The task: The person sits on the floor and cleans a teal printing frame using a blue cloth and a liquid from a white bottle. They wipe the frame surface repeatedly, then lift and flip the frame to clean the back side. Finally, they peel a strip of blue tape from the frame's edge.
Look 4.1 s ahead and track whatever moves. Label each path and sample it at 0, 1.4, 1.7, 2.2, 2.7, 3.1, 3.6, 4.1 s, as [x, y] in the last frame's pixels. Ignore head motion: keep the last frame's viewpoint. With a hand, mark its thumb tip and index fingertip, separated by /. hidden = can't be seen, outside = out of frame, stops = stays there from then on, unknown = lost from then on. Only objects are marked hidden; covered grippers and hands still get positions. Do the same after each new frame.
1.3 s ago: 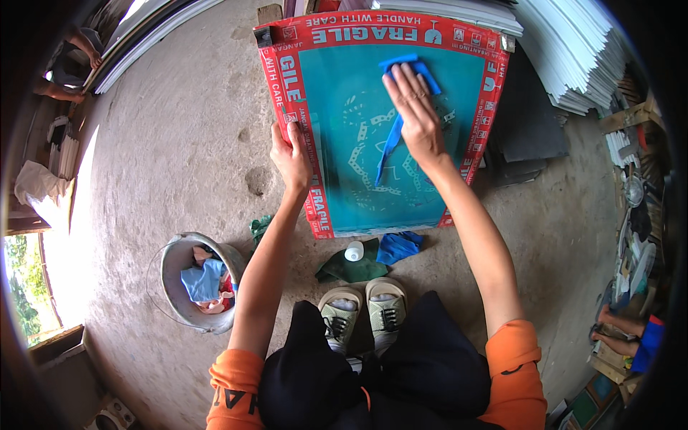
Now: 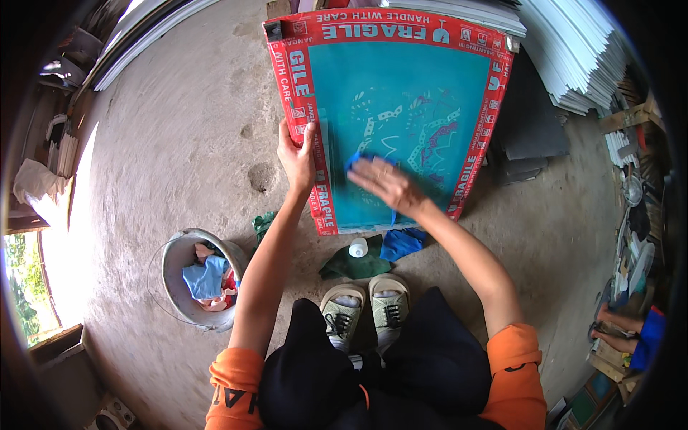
blue cloth with a thin tail: [371, 172] [401, 139] [424, 114] [422, 210] [423, 235] [437, 251] stops
blue cloth: [402, 244] [402, 244] [402, 244] [402, 244] [402, 244] [393, 245] [427, 237] [461, 271]
small white plastic bottle: [358, 248] [358, 248] [358, 248] [358, 248] [358, 248] [355, 249] [391, 249] [448, 266]
left hand: [305, 124]/[294, 116] [309, 124]/[293, 117] [308, 125]/[293, 119] [327, 188]/[295, 167] [355, 251]/[347, 222] [355, 253]/[351, 234] [395, 252]/[385, 232] [446, 260]/[424, 228]
right hand: [377, 184]/[353, 175] [403, 137]/[399, 137] [426, 108]/[418, 101] [407, 225]/[404, 222] [426, 251]/[423, 246] [394, 239]/[398, 227] [429, 225]/[435, 215] [465, 229]/[464, 214]

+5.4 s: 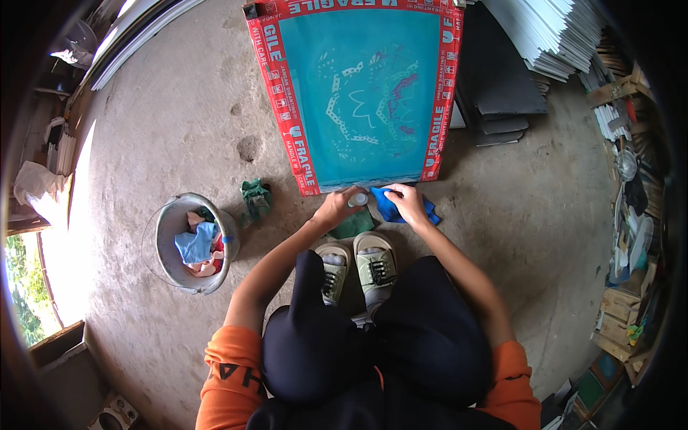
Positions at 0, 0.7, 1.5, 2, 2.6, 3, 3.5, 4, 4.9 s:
teal printing frame with red tape border: [360, 95] [360, 95] [356, 79] stops
blue cloth: [389, 204] [397, 87] [377, 67] [373, 65] [368, 64] [387, 56] [386, 59] [391, 69] [406, 79]
left hand: [365, 209]/[365, 192] [291, 121]/[279, 112] [263, 71]/[266, 73] stops
right hand: [387, 193]/[385, 188] [406, 75]/[413, 64] [399, 83]/[383, 62] [367, 96]/[372, 66] [373, 91]/[376, 62] [376, 90]/[384, 60] [385, 89]/[391, 59] [396, 89]/[398, 62] [407, 100]/[410, 76]

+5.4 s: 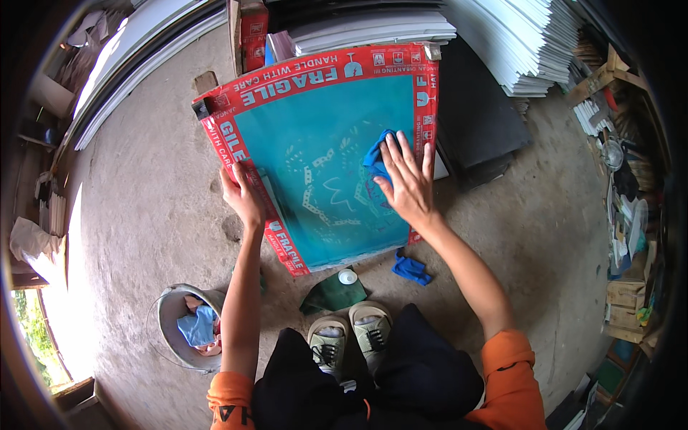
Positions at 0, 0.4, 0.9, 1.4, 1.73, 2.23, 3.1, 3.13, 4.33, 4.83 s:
blue cloth: [380, 155] [399, 103] [372, 133] [382, 131] [367, 164] [361, 160] [362, 184] [362, 184] [378, 94] [368, 232]
left hand: [233, 165]/[237, 161] [232, 164]/[236, 161] [233, 164]/[236, 161] [234, 164]/[236, 160] [233, 164]/[235, 160] [233, 163]/[235, 161] [233, 163]/[238, 162] [234, 163]/[238, 161] [232, 165]/[235, 161] [261, 178]/[223, 173]
right hand: [381, 171]/[388, 143] [378, 121]/[398, 96] [377, 160]/[377, 161] [389, 160]/[377, 149] [386, 174]/[371, 160] [377, 173]/[360, 159] [379, 184]/[366, 178] [378, 188]/[365, 182] [375, 114]/[376, 98] [377, 252]/[369, 238]

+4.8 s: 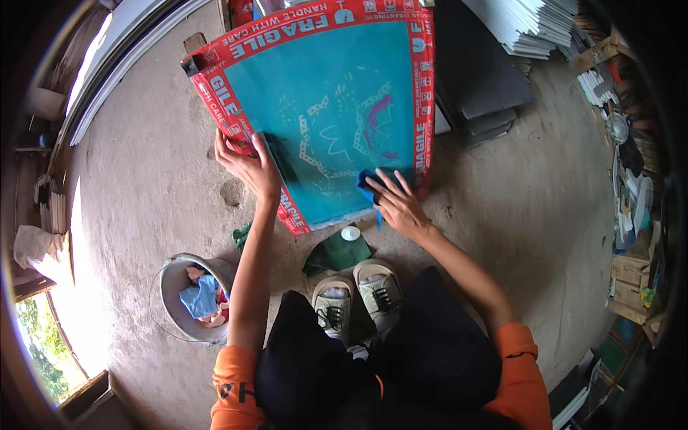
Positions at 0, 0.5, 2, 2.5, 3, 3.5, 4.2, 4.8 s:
teal printing frame with red tape border: [321, 116] [330, 118] [322, 111] [320, 107] [321, 111] [319, 111] [329, 135] [329, 135]
blue cloth with a thin tail: [412, 220] [410, 218] [337, 103] [373, 103] [381, 101] [382, 98] [414, 190] [432, 215]
blue cloth: [370, 187] [375, 222] [375, 222] [375, 222] [375, 222] [375, 222] [375, 222] [369, 226]
left hand: [256, 135]/[217, 133] [291, 165]/[252, 156] [225, 130]/[236, 128] [225, 131]/[237, 130] [223, 132]/[234, 133] [227, 131]/[234, 130] [320, 193]/[300, 172] [349, 247]/[340, 216]
right hand: [379, 207]/[371, 193] [410, 225]/[416, 217] [339, 132]/[335, 101] [371, 128]/[369, 102] [379, 122]/[380, 94] [378, 119]/[380, 91] [430, 196]/[420, 179] [376, 229]/[372, 222]

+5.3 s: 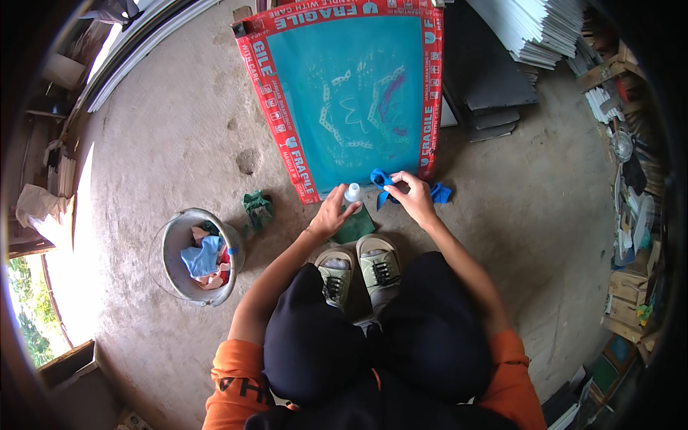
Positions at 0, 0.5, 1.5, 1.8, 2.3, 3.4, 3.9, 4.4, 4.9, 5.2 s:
teal printing frame with red tape border: [346, 100] [346, 100] [346, 100] [346, 100] [346, 100] [346, 100] [346, 100] [344, 85] stops
blue cloth: [382, 184] [466, 184] [444, 184] [434, 180] [415, 205] [396, 173] [390, 124] [390, 115] [394, 110] [393, 121]
small white plastic bottle: [351, 196] [364, 117] [419, 165] [418, 164] [409, 168] [362, 200] stops
left hand: [360, 203]/[350, 187] [426, 150]/[393, 118] [426, 183]/[403, 144] [421, 182]/[396, 156] [406, 187]/[384, 162] [353, 196]/[355, 175] [274, 116]/[252, 105] [265, 99]/[246, 97] [265, 99]/[249, 96] [266, 98]/[260, 97]
right hand: [387, 187]/[395, 181] [472, 127]/[491, 122] [442, 147]/[444, 134] [438, 152]/[434, 137] [426, 168]/[418, 158] [402, 167]/[403, 162] [394, 102]/[401, 96] [389, 102]/[392, 95] [390, 99]/[390, 96] [392, 105]/[391, 103]

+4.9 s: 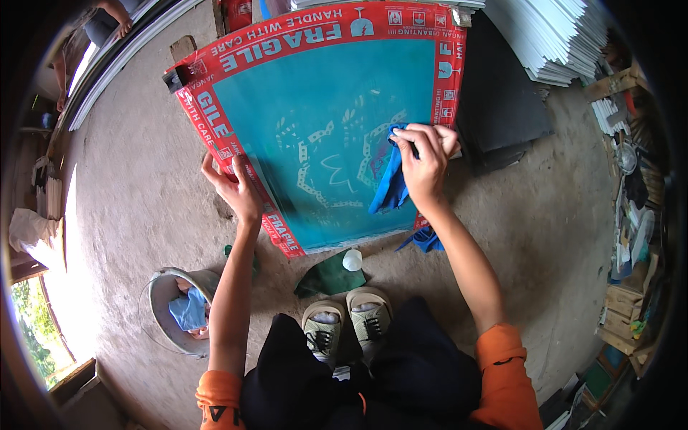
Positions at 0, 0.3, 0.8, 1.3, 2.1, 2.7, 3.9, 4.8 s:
blue cloth: [392, 175] [390, 189] [385, 200] [380, 196] [401, 166] [391, 209] [382, 202] [415, 146]
left hand: [233, 155]/[215, 149] [233, 154]/[228, 147] stops
right hand: [387, 147]/[386, 147] [389, 155]/[388, 155] [383, 168]/[381, 168] [374, 172]/[375, 171] [400, 136]/[402, 136] [391, 185]/[388, 184] [379, 174]/[375, 174] [435, 126]/[440, 121]

